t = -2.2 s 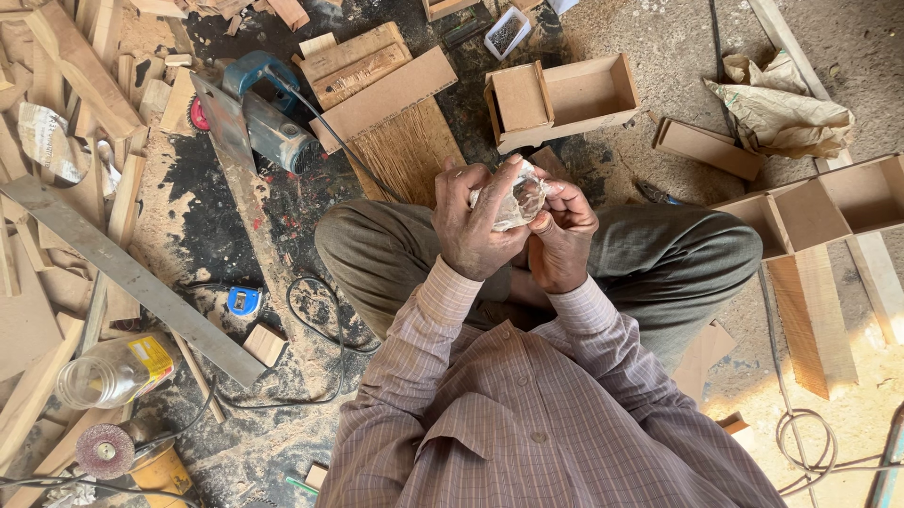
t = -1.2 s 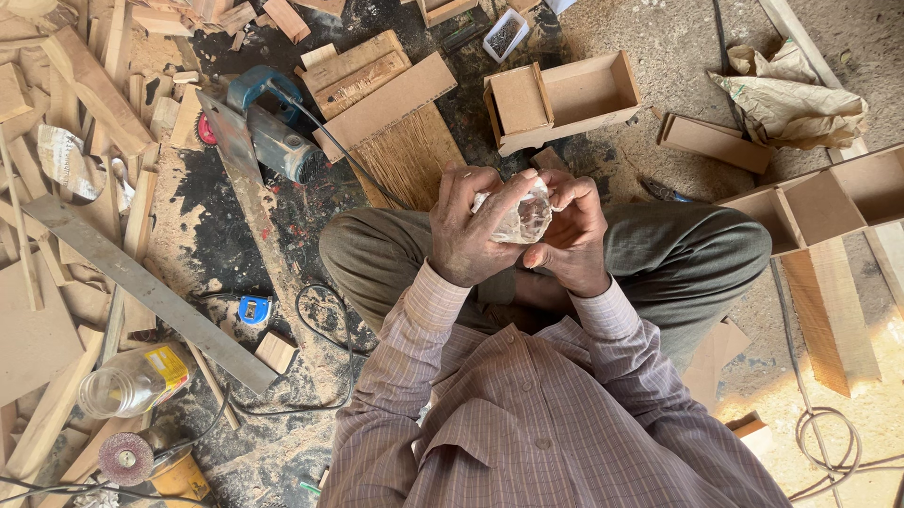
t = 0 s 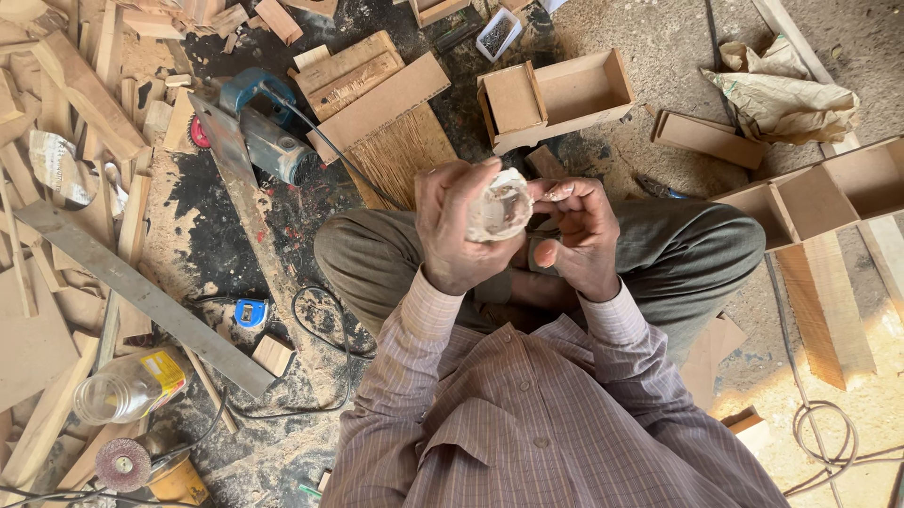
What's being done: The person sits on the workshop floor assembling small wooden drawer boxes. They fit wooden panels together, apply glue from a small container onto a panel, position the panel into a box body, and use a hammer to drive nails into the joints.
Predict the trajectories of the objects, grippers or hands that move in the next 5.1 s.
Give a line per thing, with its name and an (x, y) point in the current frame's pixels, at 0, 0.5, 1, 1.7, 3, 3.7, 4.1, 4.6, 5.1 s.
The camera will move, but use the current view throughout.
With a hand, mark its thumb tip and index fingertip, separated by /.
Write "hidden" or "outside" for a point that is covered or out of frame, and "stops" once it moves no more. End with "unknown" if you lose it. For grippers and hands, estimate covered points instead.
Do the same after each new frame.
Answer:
small clear plastic glue cup: (499, 206) (513, 206) (652, 153) (622, 164) (629, 162) stops
left hand: (521, 220)/(492, 166) (532, 221)/(495, 167) (528, 221)/(496, 167) (494, 218)/(476, 191) (498, 220)/(486, 196) (518, 229)/(508, 200) (510, 233)/(502, 204) (500, 235)/(491, 206) (474, 228)/(467, 208)
right hand: (545, 260)/(555, 192) (554, 252)/(569, 162) (621, 165)/(703, 109) (605, 171)/(645, 121) (590, 199)/(615, 170) (657, 297)/(664, 288) (647, 301)/(654, 293) (636, 301)/(643, 296) (618, 310)/(625, 307)

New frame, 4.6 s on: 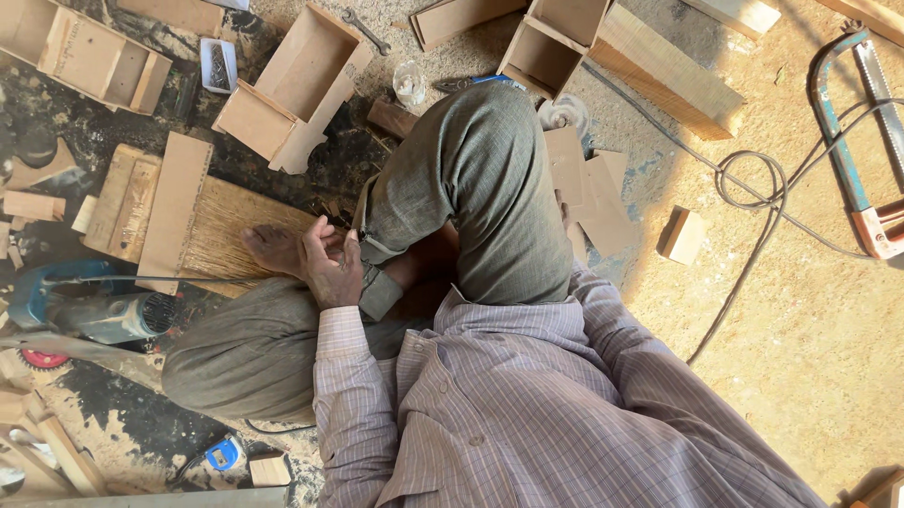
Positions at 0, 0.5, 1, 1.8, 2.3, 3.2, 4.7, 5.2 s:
wooden-handled hammer: hidden (509, 149) (509, 149) (552, 57) (403, 72) (291, 86) (293, 88) (286, 82)
left hand: (353, 233)/(323, 216) (329, 244)/(310, 232) (331, 247)/(309, 235) (283, 162)/(260, 167) (268, 103)/(265, 116) (288, 105)/(289, 112) stops
right hand: (520, 189)/(525, 179) (519, 204)/(525, 196) (509, 173)/(515, 165) (554, 108)/(568, 95) (431, 111)/(426, 54) (330, 114)/(303, 76) (336, 112)/(307, 72) (329, 110)/(299, 70)

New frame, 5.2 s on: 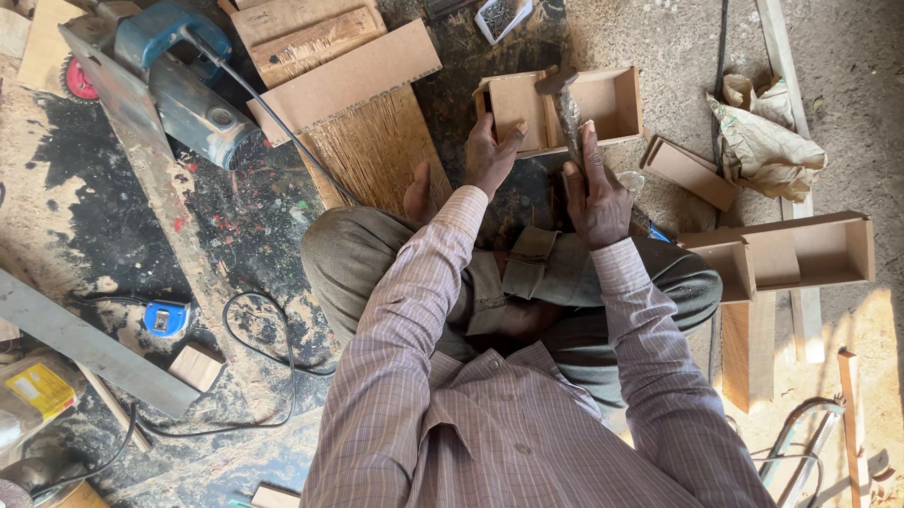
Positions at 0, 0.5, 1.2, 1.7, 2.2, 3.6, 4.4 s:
wooden-handled hammer: (569, 120) (552, 110) (559, 111) (549, 117) (556, 122) (554, 168) (609, 169)
left hand: (530, 119)/(516, 116) (528, 121)/(513, 119) (527, 122)/(512, 124) (525, 121)/(513, 121) (526, 122)/(511, 127) (504, 112)/(502, 142) (520, 139)/(514, 137)
right hand: (568, 166)/(590, 126) (558, 154)/(576, 112) (559, 159)/(579, 118) (555, 162)/(573, 122) (560, 169)/(579, 128) (557, 211)/(570, 176) (601, 203)/(625, 187)

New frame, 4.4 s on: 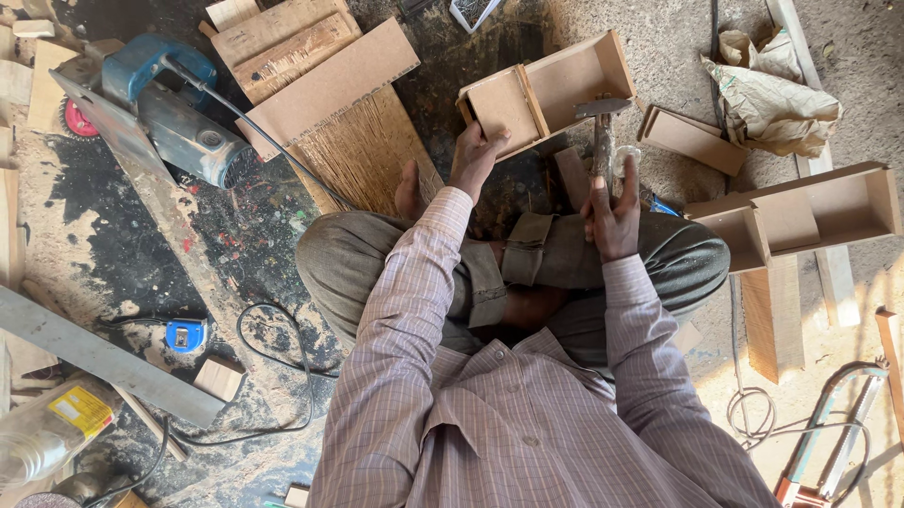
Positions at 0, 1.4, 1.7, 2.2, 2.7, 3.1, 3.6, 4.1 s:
wooden-handled hammer: (603, 144) (637, 126) (636, 122) (644, 97) (636, 101) (620, 101) (609, 129) (595, 147)
wooden drawer box with shaped sides and top panel: (544, 96) (549, 135) (549, 138) (549, 127) (547, 129) (527, 128) (523, 134) (519, 125)
left hand: (509, 124)/(504, 123) (506, 147)/(498, 148) (511, 146)/(501, 153) (513, 121)/(501, 133) (507, 131)/(498, 135) (486, 133)/(477, 128) (497, 162)/(481, 105) (500, 184)/(485, 113)
right hand: (598, 180)/(622, 161) (597, 167)/(598, 163) (590, 162)/(599, 163) (599, 131)/(602, 135) (596, 136)/(596, 141) (574, 139)/(579, 142) (565, 167)/(573, 162) (558, 188)/(565, 178)

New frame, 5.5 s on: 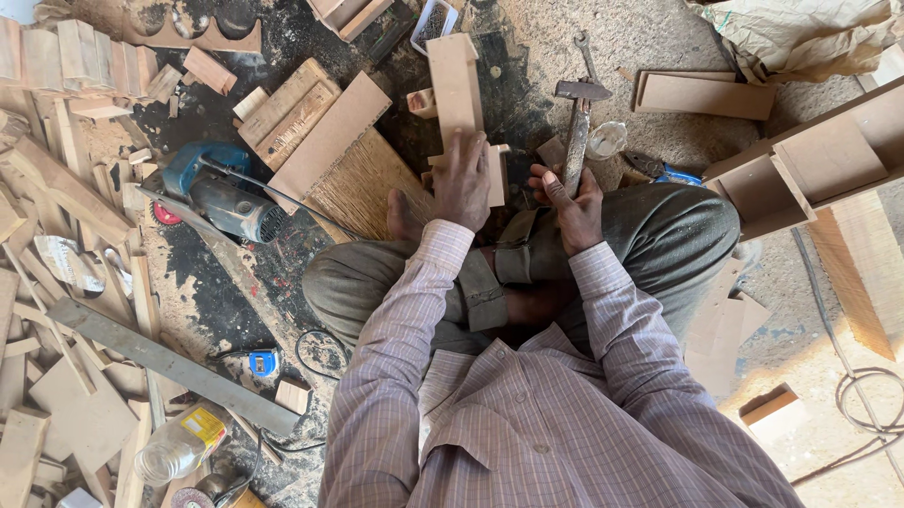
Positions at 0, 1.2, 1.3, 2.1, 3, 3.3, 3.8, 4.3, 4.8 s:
wooden-handled hammer: (578, 134) (582, 134) (581, 136) (582, 124) (588, 130) (585, 135) (583, 137) (593, 162) (616, 184)
wooden drawer box with shaped sides and top panel: (460, 120) (480, 104) stops
small white tray of nails: (434, 25) (430, 22) (429, 21) (363, 171) (373, 182) (369, 190) stops
left hand: (476, 186)/(478, 145) (416, 45)/(431, 36) (417, 44)/(421, 43) (352, 189)/(355, 187) (384, 183)/(382, 177) (374, 185)/(376, 179) (369, 179)/(372, 174) (403, 160)/(401, 145) (495, 130)/(501, 131)
right hand: (549, 174)/(552, 169) (559, 178)/(561, 172) (559, 179)/(560, 174) (561, 167)/(562, 163) (566, 175)/(569, 169) (561, 177)/(564, 172) (560, 180)/(562, 176) (566, 207)/(581, 201) (586, 226)/(602, 215)

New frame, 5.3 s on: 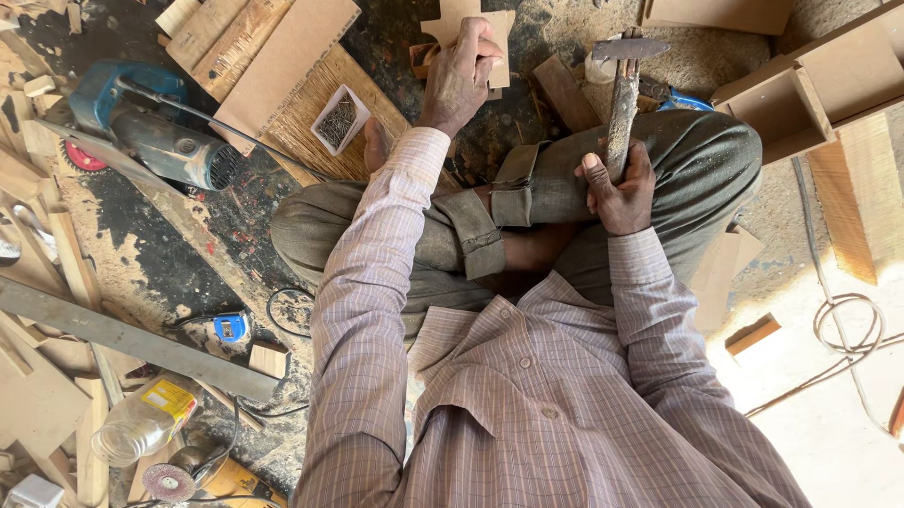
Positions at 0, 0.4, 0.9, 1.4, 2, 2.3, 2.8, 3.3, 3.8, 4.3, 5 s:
wooden-handled hammer: (623, 104) (622, 103) (625, 101) (618, 102) (568, 72) (555, 79) (554, 80) (563, 72) (566, 71) (556, 72) (571, 65)
left hand: (490, 49)/(486, 34) (491, 49)/(486, 34) (498, 50)/(493, 21) (498, 54)/(490, 35) (505, 61)/(491, 45) (505, 63)/(491, 47) (504, 63)/(492, 46) (506, 63)/(493, 48) (501, 73)/(494, 44) (499, 73)/(496, 49) (518, 86)/(517, 13)
right hand: (588, 156)/(603, 145) (589, 155)/(603, 146) (607, 152)/(605, 146) (604, 153)/(609, 130) (578, 120)/(601, 64) (575, 119)/(590, 64) (577, 119)/(591, 67) (580, 114)/(593, 62) (581, 114)/(594, 61) (580, 111)/(587, 59) (586, 109)/(599, 57)

